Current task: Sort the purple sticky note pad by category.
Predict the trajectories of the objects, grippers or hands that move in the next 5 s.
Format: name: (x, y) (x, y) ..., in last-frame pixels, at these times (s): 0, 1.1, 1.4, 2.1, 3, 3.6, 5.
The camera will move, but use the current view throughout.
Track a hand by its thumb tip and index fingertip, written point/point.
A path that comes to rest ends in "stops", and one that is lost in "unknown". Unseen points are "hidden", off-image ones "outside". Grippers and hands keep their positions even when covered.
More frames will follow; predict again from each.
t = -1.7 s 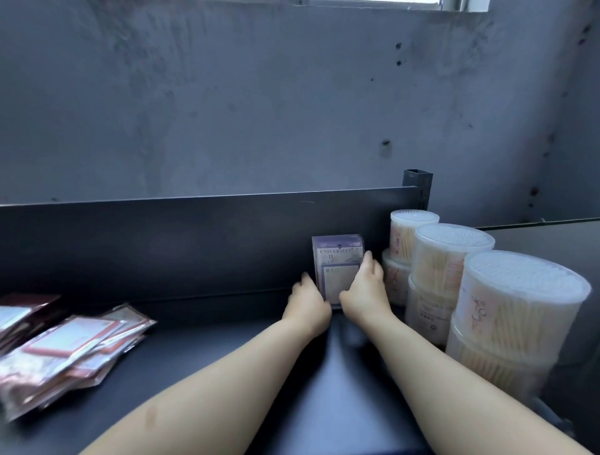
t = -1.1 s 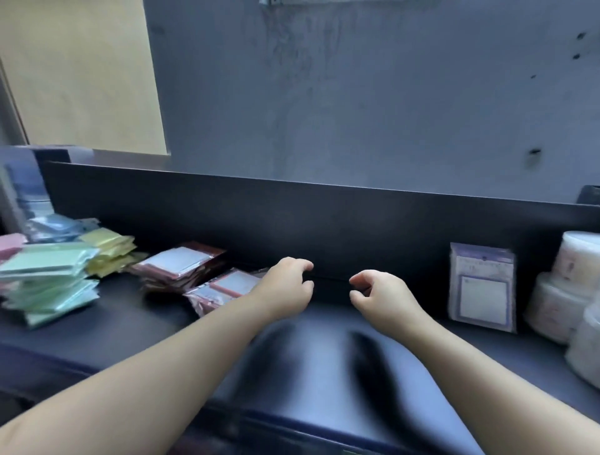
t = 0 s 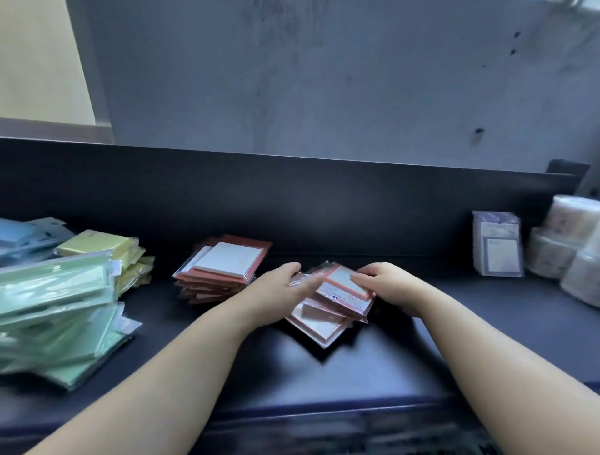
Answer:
orange-bordered sticky note pad stack: (330, 300) (342, 303) (349, 289) (342, 298) (342, 303) (352, 315) (377, 247)
left hand: (326, 279)/(315, 271) (323, 344)/(303, 250) (319, 323)/(307, 266) (318, 307)/(327, 290) (333, 291)/(324, 254) (330, 262)/(335, 269) (375, 262)/(370, 232)
right hand: (350, 279)/(350, 289) (361, 292)/(353, 286) (377, 277)/(370, 275) (355, 289)/(374, 298) (360, 290)/(382, 237) (355, 316)/(359, 294) (393, 259)/(385, 235)

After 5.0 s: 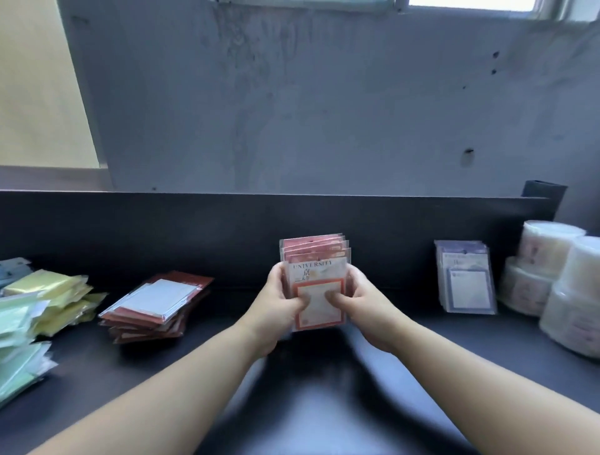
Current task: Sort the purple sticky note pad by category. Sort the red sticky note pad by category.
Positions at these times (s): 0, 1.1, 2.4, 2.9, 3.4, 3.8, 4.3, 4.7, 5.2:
orange-bordered sticky note pad stack: (316, 282) (396, 272) stops
dark red sticky note pad stack: (155, 306) (155, 306) (155, 306) (172, 304) (180, 307) (223, 295) (272, 294) (275, 279) (311, 283)
left hand: (305, 299)/(303, 267) (385, 293)/(379, 267) (142, 279)/(129, 257) (139, 293)/(139, 311) (149, 296)/(150, 303) (202, 304)/(205, 283) (274, 285)/(233, 254) (281, 278)/(270, 255) (311, 298)/(306, 269)
right hand: (327, 296)/(322, 270) (414, 299)/(415, 264) (245, 329)/(250, 304) (167, 285)/(175, 298) (173, 310)/(169, 307) (208, 323)/(210, 293) (269, 310)/(275, 261) (274, 300)/(276, 259) (321, 313)/(312, 273)

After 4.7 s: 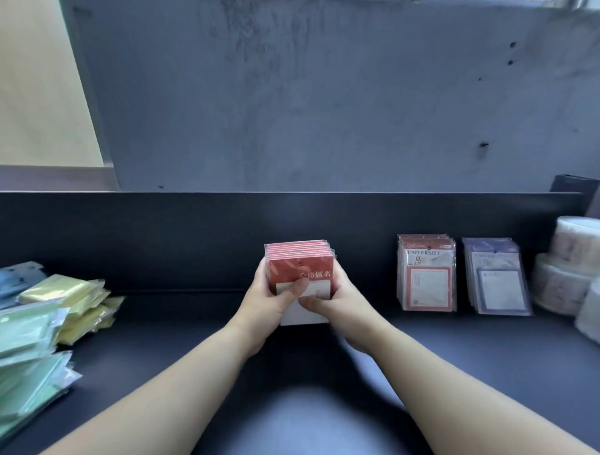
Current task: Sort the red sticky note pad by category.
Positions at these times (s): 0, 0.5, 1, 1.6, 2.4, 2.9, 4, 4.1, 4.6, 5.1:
dark red sticky note pad stack: (301, 282) (337, 285) (350, 281) stops
bunch of wide green sticky note pads: (26, 333) (26, 333) (26, 333) (26, 333) (26, 333) (49, 333) (50, 298) (62, 301) (178, 297) (179, 317)
left hand: (313, 283)/(297, 257) (339, 301)/(332, 271) (347, 293)/(343, 272) (352, 295)/(329, 277) (38, 331)/(43, 305) outside outside outside/(15, 294) (120, 314)/(119, 302) (148, 307)/(160, 308)
right hand: (303, 305)/(303, 262) (350, 317)/(339, 275) (361, 309)/(359, 277) (364, 303)/(390, 270) (121, 344)/(121, 325) (25, 333)/(31, 334) outside outside/(3, 305) (170, 289)/(161, 281) (136, 361)/(129, 324)

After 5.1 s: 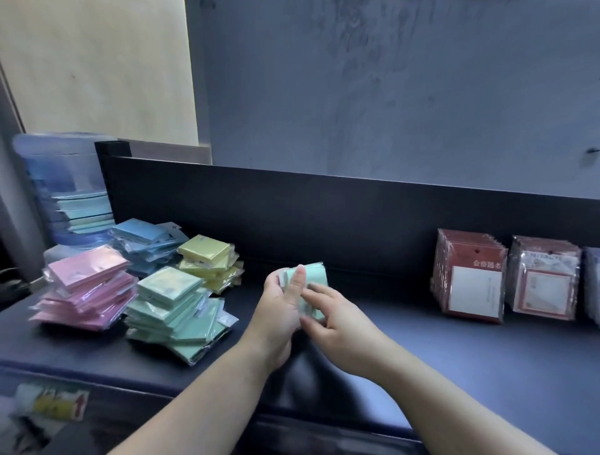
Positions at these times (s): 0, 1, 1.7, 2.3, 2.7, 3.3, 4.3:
bunch of wide green sticky note pads: (307, 284) (124, 253) (209, 277) (286, 267) (312, 258) (294, 268) (290, 274)
wide green sticky note pad: hidden hidden (291, 326) (291, 326) (291, 326) (295, 326) (323, 247)
small green sticky note pad: (170, 284) (172, 286) (298, 295) (399, 318) (426, 321) stops
stack of square green sticky note pads: hidden hidden (274, 312) (397, 342) (438, 347) stops
left hand: (302, 269)/(304, 273) (111, 249)/(110, 243) (192, 274)/(207, 276) (272, 255)/(277, 260) (300, 245)/(304, 247) (282, 257)/(287, 258) (277, 260)/(286, 263)
right hand: (299, 313)/(286, 282) (137, 333)/(167, 270) (291, 339)/(286, 281) (414, 365)/(392, 300) (358, 345)/(359, 285) (323, 352)/(302, 290) (326, 242)/(325, 256)

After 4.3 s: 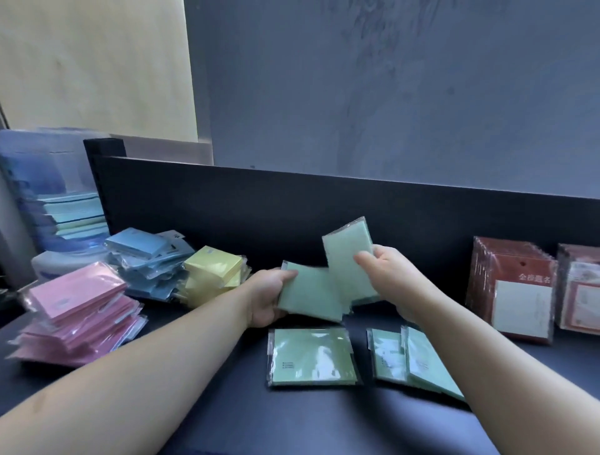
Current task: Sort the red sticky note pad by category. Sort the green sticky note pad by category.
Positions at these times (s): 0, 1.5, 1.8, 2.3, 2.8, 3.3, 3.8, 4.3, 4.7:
bunch of wide green sticky note pads: (312, 291) (315, 280) (326, 289) (327, 284) (367, 283) (406, 277) (409, 278) (418, 281) (425, 278)
wide green sticky note pad: (312, 356) (329, 304) hidden hidden hidden hidden hidden hidden hidden
small green sticky note pad: (472, 347) (472, 347) (472, 347) (472, 347) (472, 347) (472, 347) (465, 336) (452, 333) (451, 335)
left hand: (295, 273)/(305, 276) (297, 258)/(314, 265) (324, 296)/(317, 269) (314, 295)/(302, 255) (347, 289)/(345, 263) (387, 279)/(382, 264) (391, 280)/(373, 260) (396, 280)/(373, 258) (425, 358)/(399, 330)
right hand: (355, 256)/(353, 271) (330, 312)/(335, 260) (332, 301)/(339, 263) (345, 286)/(368, 246) (384, 283)/(389, 253) (451, 290)/(440, 248) (461, 343)/(441, 306) (445, 336)/(430, 302) (446, 342)/(428, 303)

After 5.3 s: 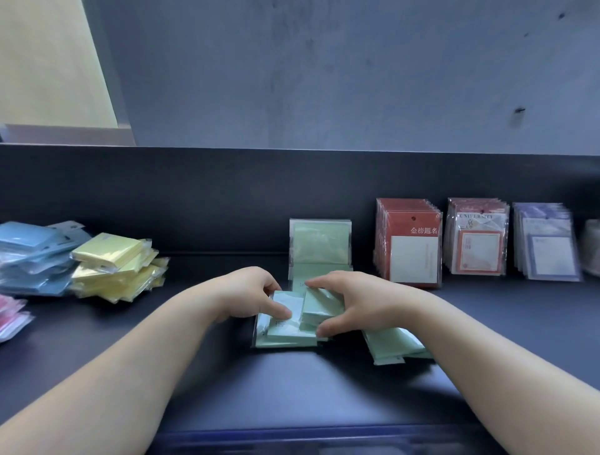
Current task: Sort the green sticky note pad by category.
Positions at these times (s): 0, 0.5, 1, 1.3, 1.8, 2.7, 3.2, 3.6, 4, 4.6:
pair of square green sticky note pads: (289, 320) (292, 319) (317, 283) (316, 284) (317, 258) (317, 252) (322, 253) stops
small green sticky note pad: (322, 307) (317, 316) (341, 282) (343, 283) (341, 265) (336, 253) (328, 297) (328, 297) (328, 297) (302, 307)
stack of square green sticky note pads: (394, 345) (394, 345) (394, 345) (394, 345) (394, 345) (394, 345) (394, 345) (399, 331) (393, 331) (360, 279)
left hand: (293, 317)/(286, 306) (290, 300)/(292, 278) (285, 262)/(295, 266) (295, 264)/(297, 266) (309, 253)/(299, 233) (314, 260)/(288, 234) (306, 260)/(282, 236) (312, 255)/(297, 242) (324, 313)/(319, 278) (286, 325)/(288, 294)
right hand: (312, 333)/(302, 275) (303, 355)/(291, 281) (337, 307)/(320, 252) (341, 311)/(323, 254) (330, 284)/(321, 226) (335, 264)/(326, 219) (344, 285)/(345, 269) (391, 350)/(365, 295) (394, 356)/(385, 315) (364, 287)/(367, 262)

